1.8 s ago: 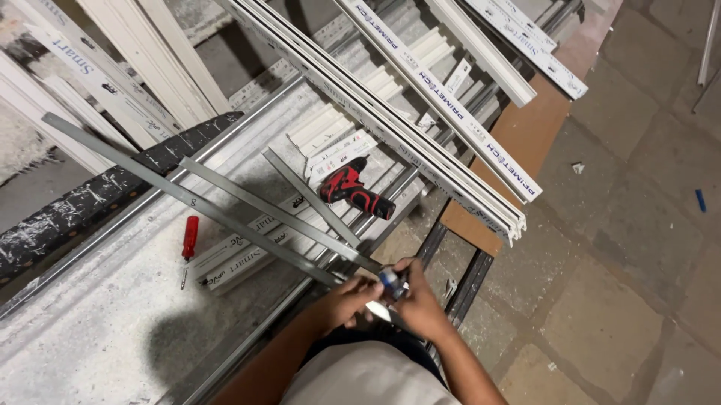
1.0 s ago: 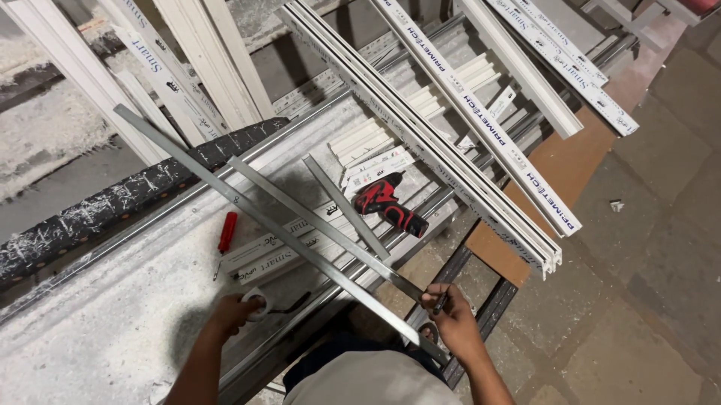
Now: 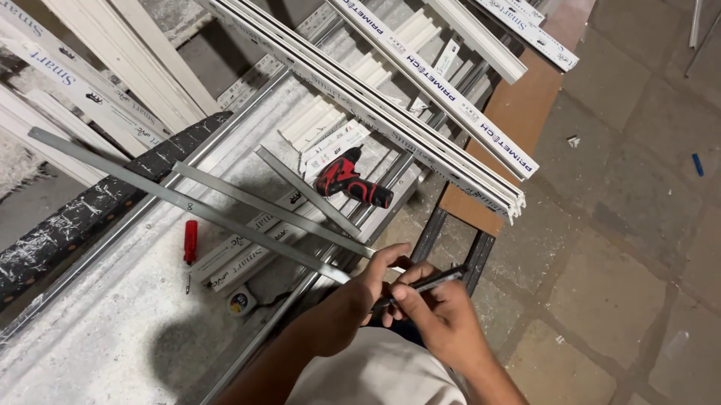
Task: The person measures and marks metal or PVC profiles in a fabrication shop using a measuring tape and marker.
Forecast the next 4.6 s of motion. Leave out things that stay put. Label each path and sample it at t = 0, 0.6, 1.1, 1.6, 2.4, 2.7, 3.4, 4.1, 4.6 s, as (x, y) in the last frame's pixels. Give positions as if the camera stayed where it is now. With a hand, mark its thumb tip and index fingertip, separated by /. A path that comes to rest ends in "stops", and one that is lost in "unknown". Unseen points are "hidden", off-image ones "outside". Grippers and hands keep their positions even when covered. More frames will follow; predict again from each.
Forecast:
black marker pen: (422, 285) (425, 276) (425, 291) (412, 309) (409, 280) (439, 260) (431, 286) (424, 292) (427, 297)
long galvanized steel channel: (225, 223) (225, 223) (225, 223) (225, 223) (225, 223) (231, 217) (236, 220) (209, 212) (226, 212)
medium galvanized steel channel: (287, 217) (287, 217) (287, 217) (287, 217) (287, 217) (287, 217) (296, 216) (292, 235) (292, 231)
left hand: (361, 277)/(405, 248) (365, 266)/(407, 254) (376, 278)/(410, 257) (410, 326)/(405, 324) (391, 292)/(404, 285) (374, 272)/(379, 277) (309, 247)/(309, 257) (274, 239)/(267, 249) (355, 285)/(363, 262)
right hand: (399, 290)/(396, 297) (402, 282)/(397, 296) (396, 312)/(398, 306) (417, 313)/(415, 319) (408, 279)/(387, 287) (458, 248)/(441, 254) (413, 269)/(412, 277) (412, 294)/(411, 292) (415, 300)/(412, 296)

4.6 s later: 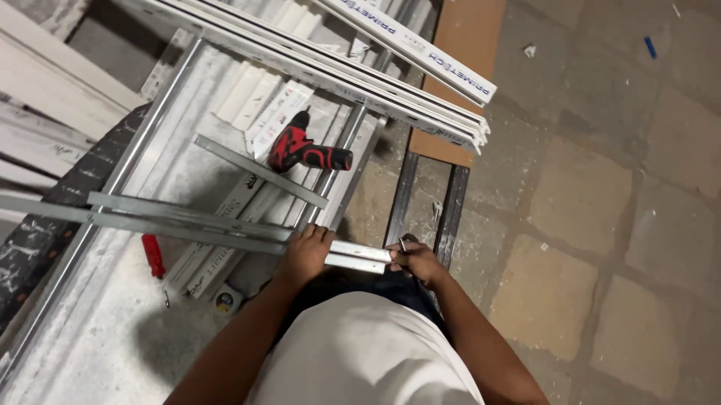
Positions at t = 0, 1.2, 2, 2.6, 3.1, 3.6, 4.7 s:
black marker pen: (403, 247) (400, 257) (425, 247) (398, 261) stops
left hand: (328, 257)/(330, 233) (336, 262)/(332, 238) (328, 258)/(331, 246) (330, 269)/(335, 247) stops
right hand: (392, 254)/(389, 250) (387, 265)/(387, 263) (425, 236)/(411, 246) (377, 267)/(382, 262) stops

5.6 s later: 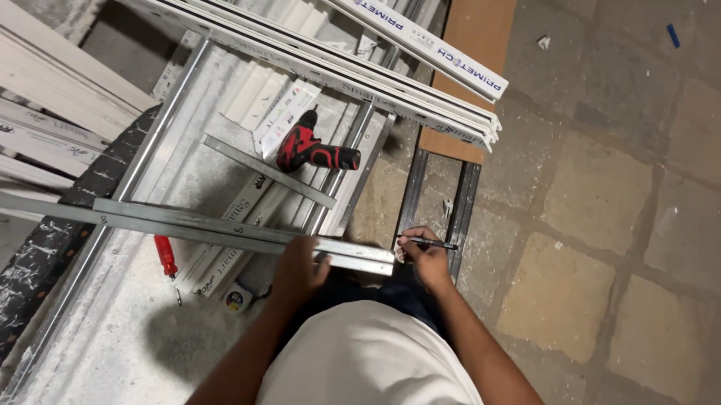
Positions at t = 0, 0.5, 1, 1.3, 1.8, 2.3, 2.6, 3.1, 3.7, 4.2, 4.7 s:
black marker pen: (428, 242) (416, 246) (412, 240) (385, 241) (323, 186) (343, 251) (348, 254) (349, 251) (333, 247) (344, 265) (351, 268)
long galvanized steel channel: (169, 230) (167, 230) (167, 230) (167, 230) (167, 230) (142, 224) (142, 230) (134, 297) (128, 363) (99, 286) (120, 253)
medium galvanized steel channel: (243, 231) (251, 229) (251, 229) (251, 229) (251, 229) (236, 223) (239, 226) (241, 258) (231, 284) (210, 258) (214, 244)
left hand: (332, 265)/(320, 244) (289, 252)/(285, 259) (251, 286)/(212, 294) (249, 287)/(209, 297) (212, 251)/(216, 258) (205, 216)/(216, 230) (205, 218)/(211, 225) (209, 264)/(213, 266) (196, 308)/(203, 306) (189, 252)/(197, 256) (201, 234)/(207, 242)
right hand: (402, 240)/(404, 237) (400, 243)/(401, 236) (399, 236)/(398, 231) (373, 232)/(376, 227) (324, 213)/(313, 192) (331, 264)/(334, 229) (347, 262)/(344, 234) (350, 257)/(339, 233) (333, 249)/(320, 231) (339, 269)/(335, 250) (340, 268)/(341, 251)

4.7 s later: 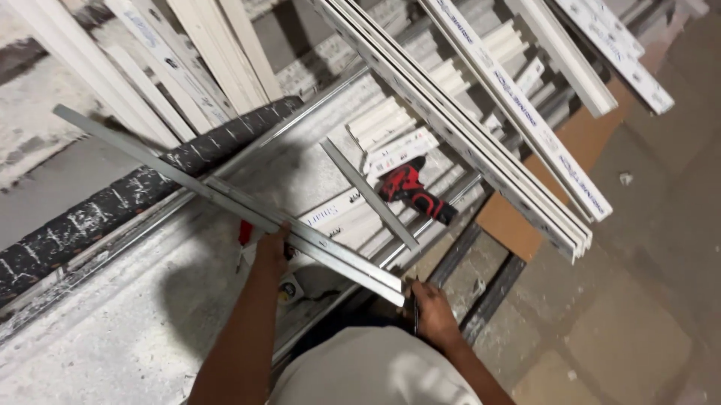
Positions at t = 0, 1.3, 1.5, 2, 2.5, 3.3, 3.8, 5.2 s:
black marker pen: (416, 313) (496, 315) (481, 326) (455, 310) (412, 293) (293, 257) (299, 267) (296, 231)
long galvanized steel channel: (237, 209) (256, 219) (256, 219) (256, 219) (256, 219) (256, 219) (245, 216) (264, 215)
medium galvanized steel channel: (312, 236) (334, 247) (334, 247) (334, 247) (334, 247) (334, 231) (350, 168) hidden
left hand: (287, 220)/(287, 229) (425, 300)/(468, 274) (424, 295)/(463, 272) (453, 330)/(452, 318) (414, 305)/(409, 304) (303, 260)/(304, 275) (309, 271)/(309, 285) (313, 238)/(298, 241)
right hand: (405, 309)/(412, 293) (449, 322)/(445, 324) (433, 330)/(437, 325) (479, 287)/(450, 284) (445, 253)/(410, 261) (404, 291)/(427, 286) (386, 230)/(403, 216) unknown

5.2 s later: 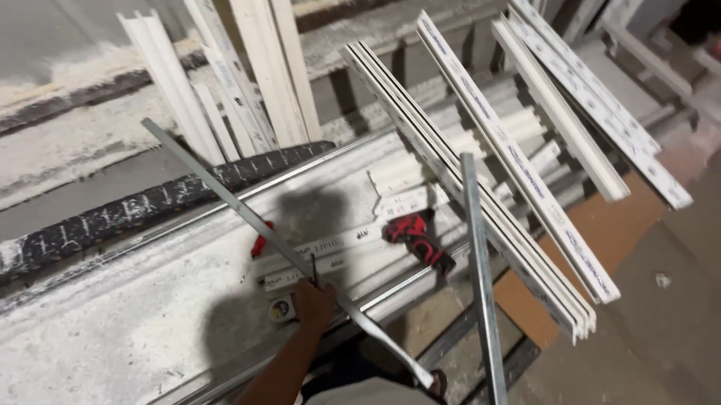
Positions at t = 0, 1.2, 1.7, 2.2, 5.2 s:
black marker pen: (314, 273) (450, 365) (386, 304) (340, 253) hidden
medium galvanized steel channel: hidden (452, 326) (378, 276) (362, 238) hidden
short galvanized steel channel: hidden hidden hidden (340, 237) outside
left hand: (329, 283)/(315, 283) (446, 379)/(440, 363) (375, 286)/(382, 289) (331, 231)/(337, 234) outside

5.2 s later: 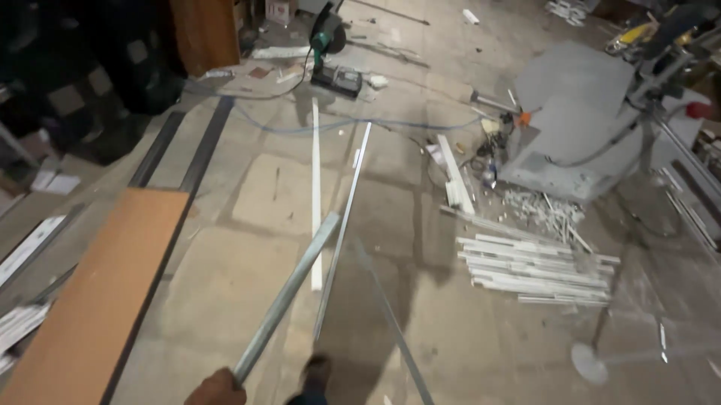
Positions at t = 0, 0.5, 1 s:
short galvanized steel channel: (286, 295) (320, 160) (320, 101)
left hand: (236, 388)/(229, 386) (295, 207)/(289, 207) (301, 134)/(296, 135)

